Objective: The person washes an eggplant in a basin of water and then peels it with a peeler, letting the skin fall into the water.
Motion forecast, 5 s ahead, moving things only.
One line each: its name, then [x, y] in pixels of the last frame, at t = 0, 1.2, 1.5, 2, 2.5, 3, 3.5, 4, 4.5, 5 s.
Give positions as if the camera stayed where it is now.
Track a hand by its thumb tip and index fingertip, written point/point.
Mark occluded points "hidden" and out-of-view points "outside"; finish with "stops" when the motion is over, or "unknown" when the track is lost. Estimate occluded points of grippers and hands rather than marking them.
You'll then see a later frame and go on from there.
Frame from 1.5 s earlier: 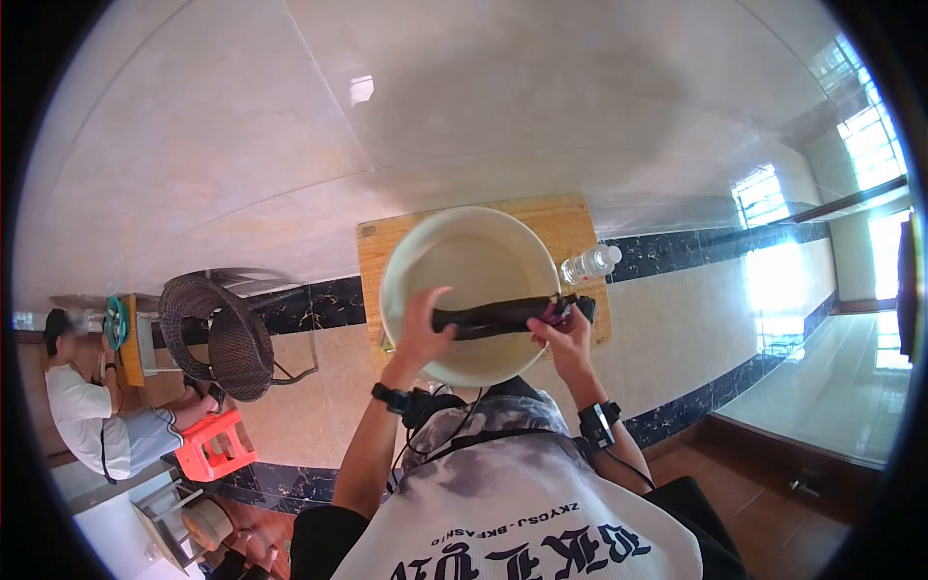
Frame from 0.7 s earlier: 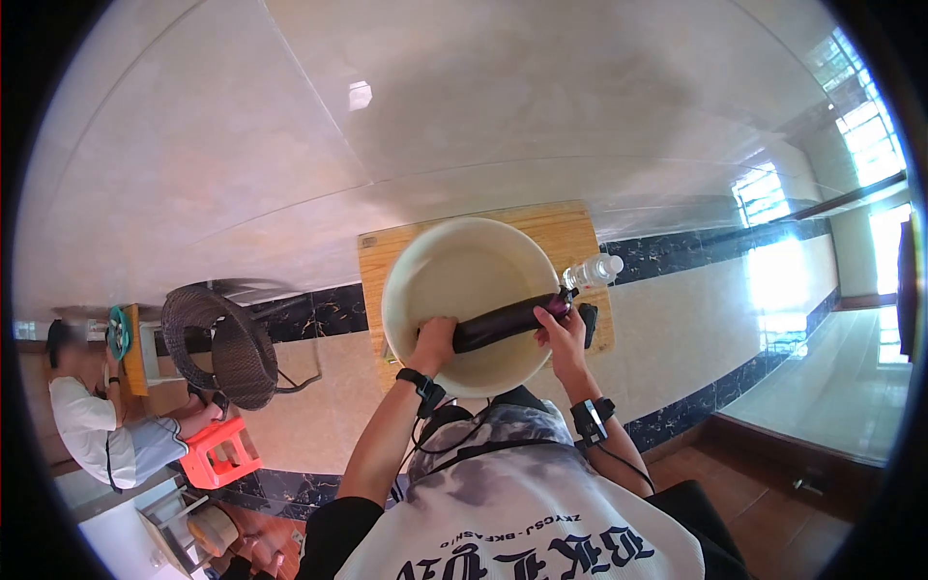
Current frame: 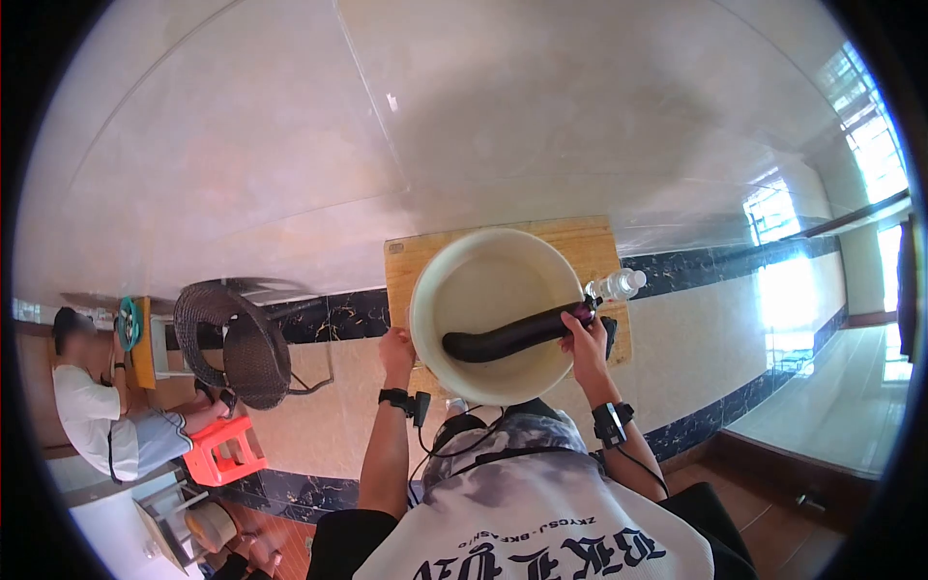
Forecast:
long purple eggplant: [516, 336] [511, 296] [497, 289] [471, 287] [455, 305] [443, 306] [441, 329] [429, 334] [432, 340] [446, 360]
green and clear peeler: hidden [509, 351] [494, 330] [509, 320] [561, 313] [570, 328] [548, 326] [521, 332] [511, 334] [520, 333]
left hand: [405, 333]/[402, 334] [510, 372]/[518, 343] [517, 354]/[515, 317] [497, 323]/[491, 293] [439, 288]/[385, 248] [443, 309]/[420, 288] [404, 314]/[389, 302] [403, 334]/[365, 311] [408, 354]/[376, 333] [418, 390]/[402, 365]
right hand: [566, 315]/[572, 315] [497, 324]/[524, 274] [494, 321]/[511, 270] [518, 344]/[518, 314] [560, 322]/[559, 299] [578, 304]/[568, 307] [563, 318]/[567, 302] [546, 322]/[545, 316] [539, 310]/[531, 319] [547, 297]/[545, 299]

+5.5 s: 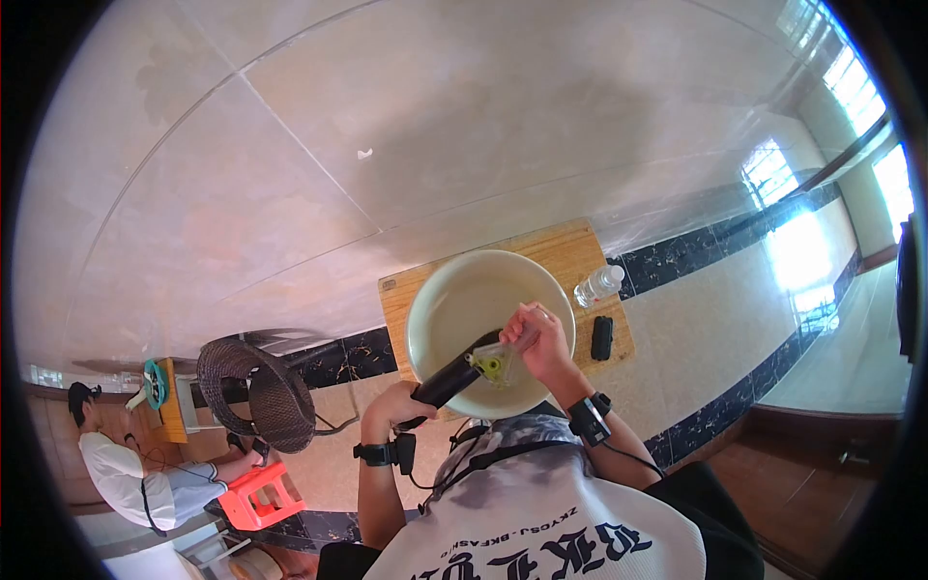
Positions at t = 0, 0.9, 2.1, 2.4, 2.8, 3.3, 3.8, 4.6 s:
long purple eggplant: [450, 380] [489, 348] [484, 366] [482, 378] [484, 383] [489, 391] [497, 386] [486, 368]
green and clear peeler: [503, 349] [501, 359] [511, 351] [508, 362] [511, 360] [523, 354] [565, 312] [529, 325]
left hand: [435, 416]/[426, 408] [476, 407]/[475, 378] [477, 417]/[471, 386] [481, 420]/[478, 382] [484, 428]/[483, 388] [483, 433]/[482, 393] [476, 441]/[475, 400] [468, 425]/[463, 392]
right hand: [523, 305]/[528, 318] [517, 302]/[529, 325] [523, 307]/[533, 308] [519, 297]/[525, 302] [523, 295]/[528, 300] [534, 287]/[540, 293] [582, 257]/[584, 261] [533, 295]/[543, 287]

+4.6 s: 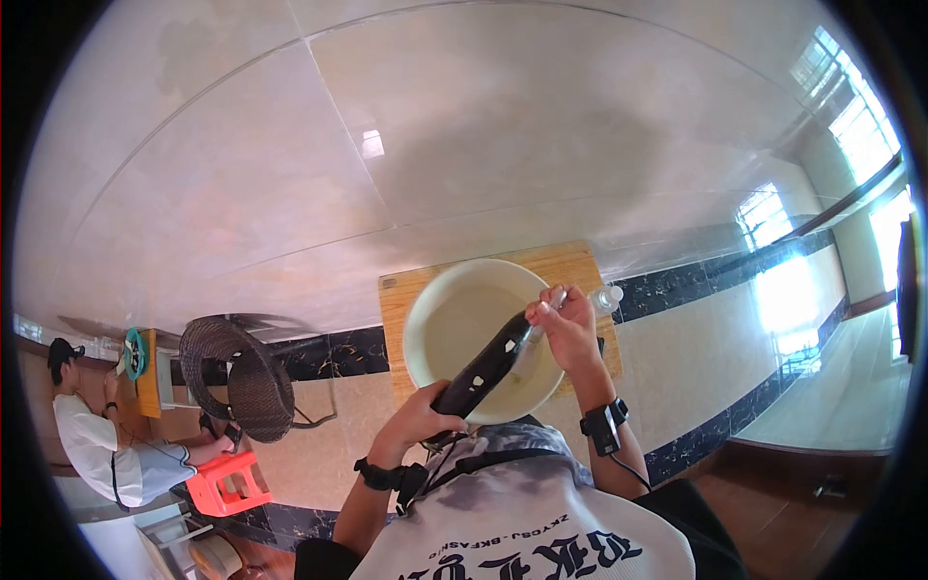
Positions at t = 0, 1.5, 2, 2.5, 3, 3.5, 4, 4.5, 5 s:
long purple eggplant: [486, 371] [494, 383] [483, 359] [481, 356] [466, 357] [477, 381] [484, 388] [486, 393] [476, 378]
green and clear peeler: [535, 332] [545, 334] [563, 336] [539, 364] [544, 338] [502, 362] [510, 363] [524, 348] [511, 342]
left hand: [464, 426]/[460, 393] [474, 440]/[471, 396] [464, 430]/[456, 384] [456, 396]/[477, 374] [443, 340]/[483, 364] [463, 358]/[496, 396] [468, 367]/[496, 395] [471, 373]/[496, 406] [464, 357]/[485, 381]
right hand: [542, 303]/[551, 297] [558, 274]/[562, 286] [558, 275]/[558, 280] [518, 300]/[525, 261] [566, 270]/[555, 286] [520, 288]/[520, 314] [530, 288]/[527, 316] [545, 276]/[543, 300] [537, 300]/[540, 288]

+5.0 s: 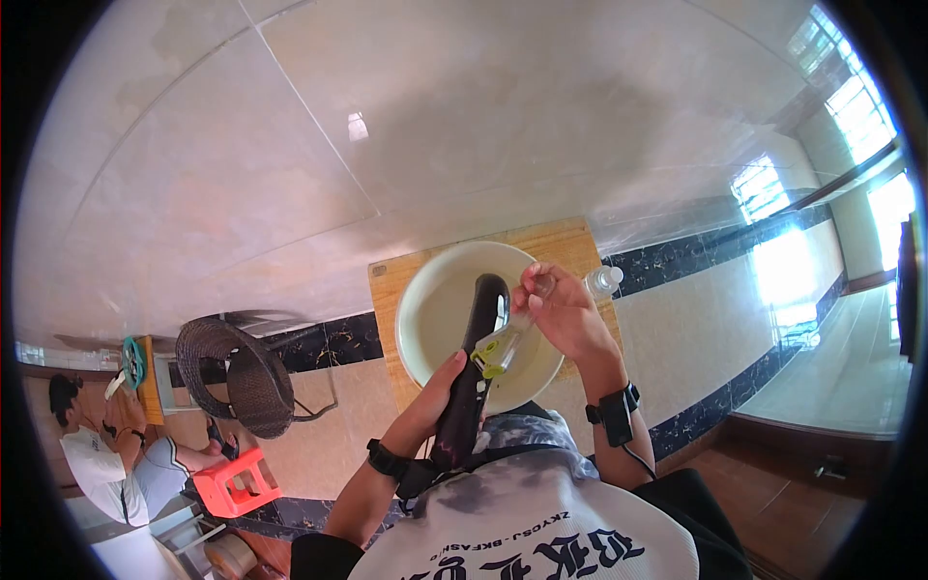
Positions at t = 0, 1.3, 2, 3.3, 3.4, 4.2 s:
long purple eggplant: [473, 371] [490, 378] [484, 353] [474, 378] [473, 381] [453, 355]
green and clear peeler: [508, 336] [534, 322] [507, 349] [537, 299] [538, 294] [541, 309]
left hand: [459, 350]/[482, 374] [473, 361]/[492, 374] [470, 339]/[489, 348] [463, 363]/[480, 368] [460, 367]/[476, 373] [447, 353]/[449, 349]
right hand: [534, 290]/[537, 276] [552, 261]/[555, 268] [526, 278]/[534, 288] [564, 244]/[567, 254] [565, 242]/[569, 251] [559, 252]/[566, 261]

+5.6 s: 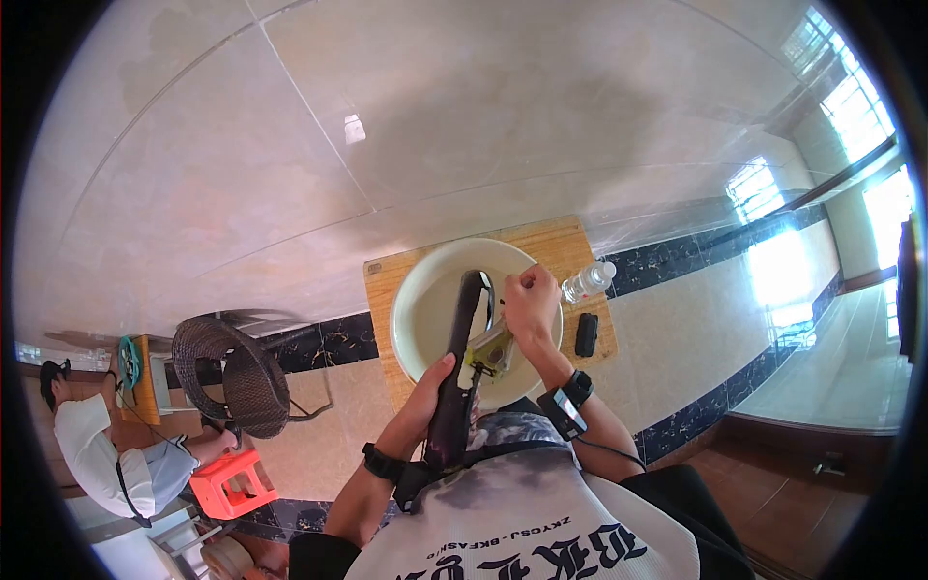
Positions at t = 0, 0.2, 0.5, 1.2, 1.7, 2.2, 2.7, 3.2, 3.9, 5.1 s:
long purple eggplant: [460, 370] [461, 373] [469, 377] [443, 394] [454, 382] [464, 392] [466, 400] [444, 377] [463, 363] [448, 375]
green and clear peeler: [497, 339] [510, 327] [529, 294] [532, 288] [502, 320] [528, 286] [526, 285] [520, 325] [485, 364] [487, 359]
left hand: [445, 352]/[475, 377] [449, 356]/[477, 382] [453, 365]/[480, 389] [423, 388]/[453, 406] [443, 377]/[464, 381] [454, 403]/[473, 393] [447, 417]/[467, 399] [427, 365]/[453, 372] [447, 348]/[475, 357] [434, 353]/[465, 368]
right hand: [512, 279]/[516, 287] [529, 266]/[533, 274] [553, 247]/[555, 256] [560, 247]/[561, 257] [522, 256]/[525, 270] [547, 240]/[544, 253] [551, 251]/[546, 261] [543, 261]/[543, 272] [498, 300]/[503, 307] [499, 293]/[502, 305]

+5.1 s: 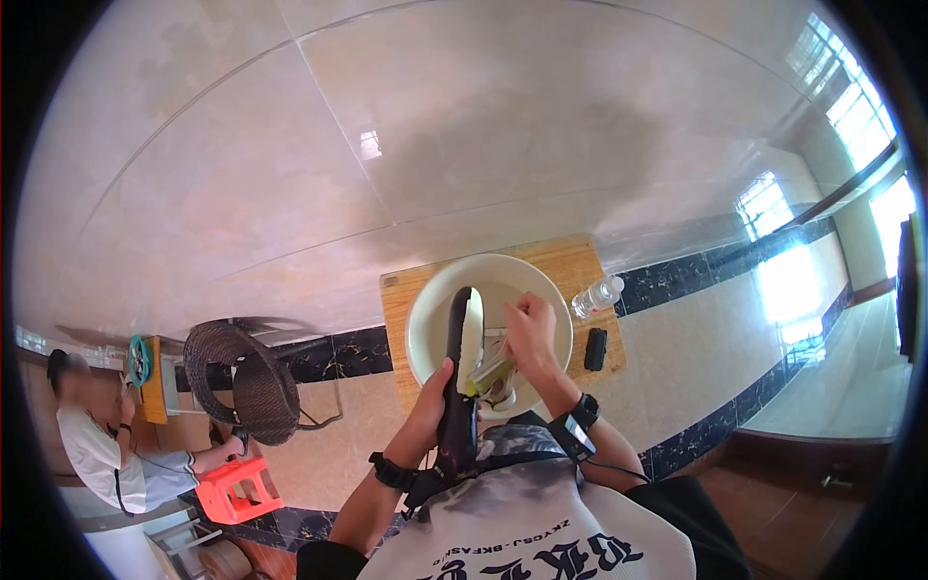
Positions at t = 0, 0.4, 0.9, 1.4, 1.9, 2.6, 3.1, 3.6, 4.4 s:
green and clear peeler: [497, 367] [482, 370] [476, 364] [488, 356] [499, 344] [481, 358] [506, 317] [526, 300] [530, 327]
left hand: [447, 360]/[476, 376] [449, 357]/[469, 356] [440, 360]/[461, 362] [440, 363]/[463, 375] [436, 355]/[471, 376] [441, 359]/[465, 368] [440, 363]/[471, 382] [439, 379]/[469, 390] [433, 370]/[448, 368]
right hand: [511, 304]/[512, 315] [498, 310]/[504, 317] [493, 302]/[498, 308] [507, 291]/[513, 300] [522, 278]/[529, 289] [504, 288]/[513, 295] [534, 256]/[538, 266] [561, 252]/[563, 261] [554, 274]/[559, 281]

